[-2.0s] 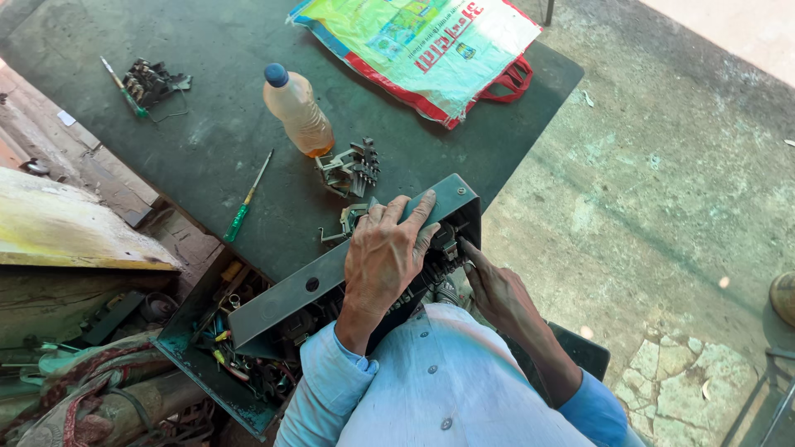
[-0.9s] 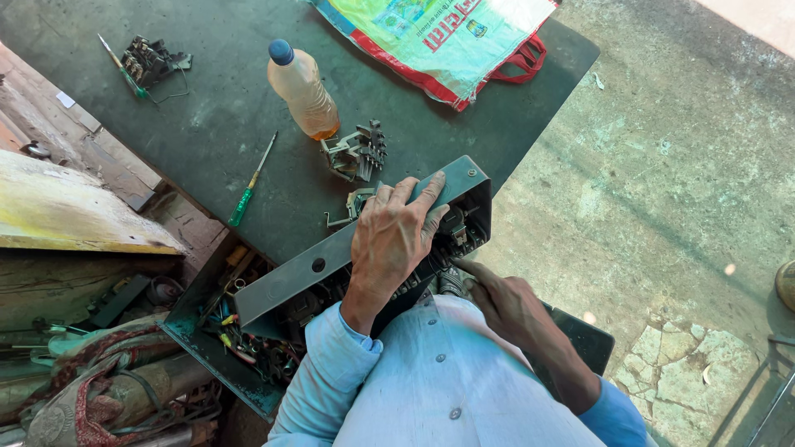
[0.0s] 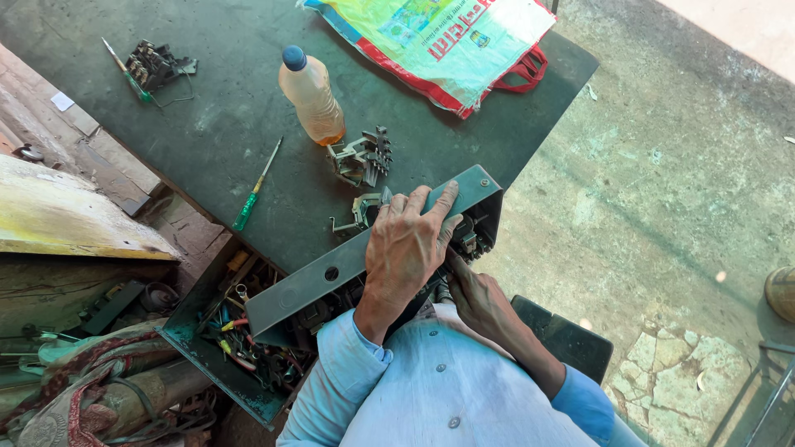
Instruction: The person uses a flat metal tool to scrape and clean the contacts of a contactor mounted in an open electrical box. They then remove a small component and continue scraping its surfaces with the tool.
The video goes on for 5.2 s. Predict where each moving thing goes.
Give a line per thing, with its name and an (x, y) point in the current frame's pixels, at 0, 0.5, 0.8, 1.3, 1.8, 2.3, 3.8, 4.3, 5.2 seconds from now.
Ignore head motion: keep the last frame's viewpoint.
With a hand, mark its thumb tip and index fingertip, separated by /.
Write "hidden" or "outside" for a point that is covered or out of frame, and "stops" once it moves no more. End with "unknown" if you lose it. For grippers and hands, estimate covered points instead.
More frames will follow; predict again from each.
flat dark metal scraping tool: (452, 258) (451, 254) (452, 253) (457, 260) (452, 258) (449, 256) (449, 256) (454, 268) (460, 274)
right hand: (452, 278)/(445, 247) (448, 274)/(446, 247) (453, 272)/(452, 253) (463, 285)/(455, 252) (454, 283)/(450, 248) (450, 278)/(449, 241) (458, 289)/(456, 258) (456, 286)/(449, 251) (463, 292)/(454, 263)

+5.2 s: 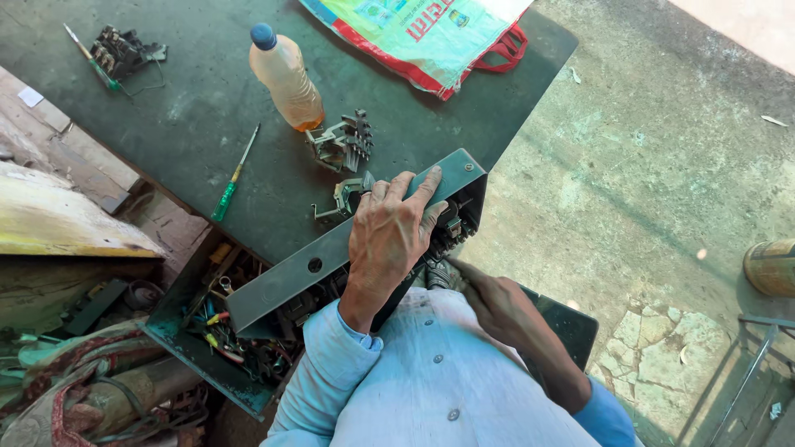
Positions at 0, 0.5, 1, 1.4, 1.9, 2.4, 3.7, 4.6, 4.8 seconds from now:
flat dark metal scraping tool: (455, 264) (450, 246) (461, 261) (463, 241) (458, 261) (404, 263) (405, 278) (397, 281) (394, 283)
left hand: (444, 204)/(433, 166) (433, 217)/(437, 178) (434, 214)/(435, 176) (435, 212)/(435, 176) (430, 215)/(429, 178) (374, 241)/(378, 203) stops
right hand: (459, 282)/(448, 254) (454, 273)/(448, 235) (465, 278)/(458, 251) (466, 269)/(464, 235) (470, 291)/(458, 257) (412, 292)/(404, 256) (404, 294)/(398, 263) (398, 306)/(396, 275) (395, 307)/(392, 272)

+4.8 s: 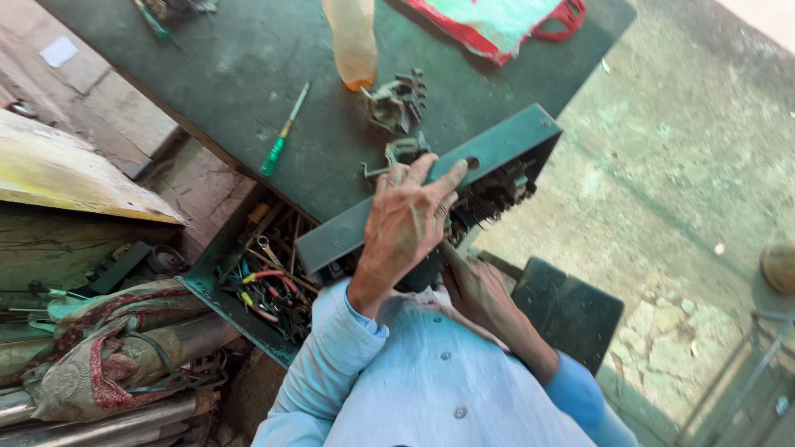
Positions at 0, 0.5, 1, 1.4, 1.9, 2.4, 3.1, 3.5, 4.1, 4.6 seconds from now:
flat dark metal scraping tool: (447, 250) (447, 258) (444, 244) (447, 240) (454, 262) (418, 286) (411, 278) (419, 275) (419, 283) (407, 280)
left hand: (454, 196)/(463, 162) (454, 203)/(464, 166) (425, 216)/(434, 179) (419, 220)/(424, 185) (414, 230)/(421, 192) (412, 237)/(428, 196) (413, 237)/(424, 196) (409, 235)/(424, 200) (406, 231)/(423, 198) (414, 232)/(425, 199)
right hand: (447, 273)/(445, 239) (448, 274)/(444, 242) (446, 266)/(442, 235) (454, 275)/(449, 235) (463, 291)/(455, 259) (423, 312)/(415, 278) (412, 298)/(405, 259) (413, 293)/(408, 270) (426, 313)/(421, 277) (407, 306)/(406, 284)

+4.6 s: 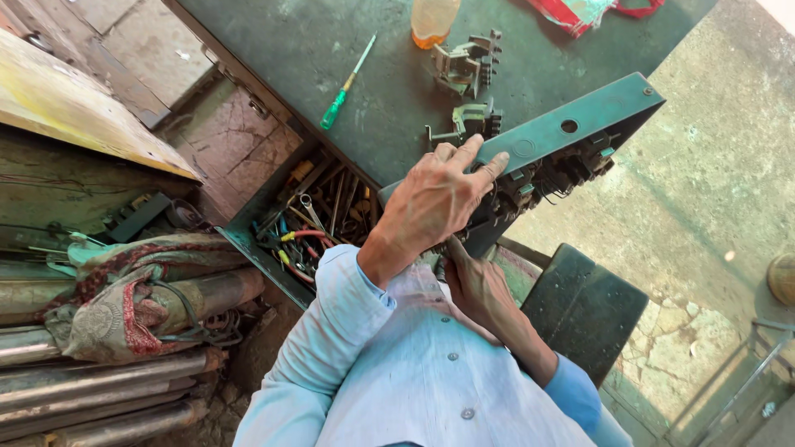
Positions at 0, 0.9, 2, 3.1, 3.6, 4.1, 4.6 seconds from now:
flat dark metal scraping tool: (453, 247) (447, 257) (479, 274) (510, 236) (504, 246) (516, 260) (514, 250)
left hand: (485, 192)/(501, 158) (487, 190)/(501, 157) (486, 191)/(500, 157) (500, 226)/(477, 205) (505, 225)/(496, 197) (505, 224)/(500, 202) (501, 215)/(490, 200)
right hand: (452, 272)/(452, 251) (444, 281)/(444, 245) (497, 272)/(463, 261) (533, 259)/(527, 255) (514, 248)/(530, 246) (516, 231)/(507, 227) (514, 240)/(502, 219)

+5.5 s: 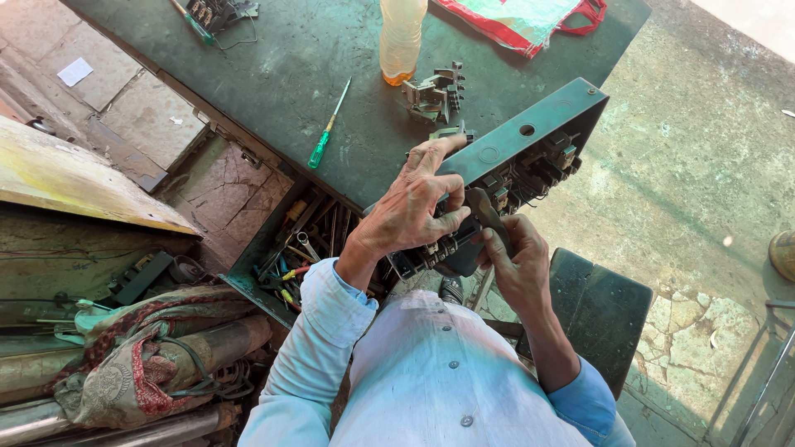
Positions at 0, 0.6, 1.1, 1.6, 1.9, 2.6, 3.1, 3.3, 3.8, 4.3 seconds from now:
flat dark metal scraping tool: (489, 220) (492, 224) (491, 222) (493, 222) (493, 218) (491, 218) (483, 243) (451, 268) (437, 270) (430, 268)
left hand: (466, 215)/(450, 203) (465, 230)/(459, 183) (465, 217)/(452, 201) (466, 229)/(486, 193) (465, 226)/(460, 201) (466, 226)/(457, 191) (457, 203)/(480, 155) (454, 204)/(478, 162) (450, 202)/(475, 168) (449, 205)/(474, 170)
right hand: (485, 232)/(487, 233) (485, 232)/(492, 230) (486, 233)/(492, 229) (486, 230)/(497, 225) (488, 230)/(496, 228) (487, 235)/(488, 234) (485, 257)/(484, 253) (465, 284)/(453, 266) (440, 288)/(427, 255) (425, 277)/(422, 251)

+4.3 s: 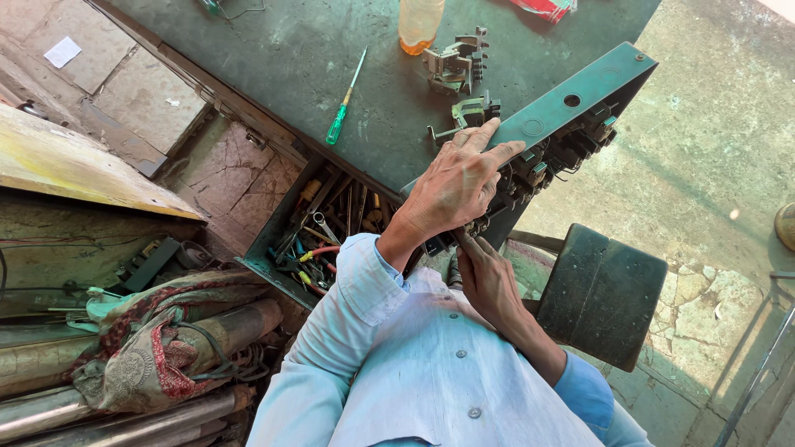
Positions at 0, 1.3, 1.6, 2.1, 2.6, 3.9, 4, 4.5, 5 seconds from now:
right hand: (462, 252)/(457, 226) (453, 245)/(453, 243) (458, 250)/(454, 232) (454, 248)/(454, 245) stops

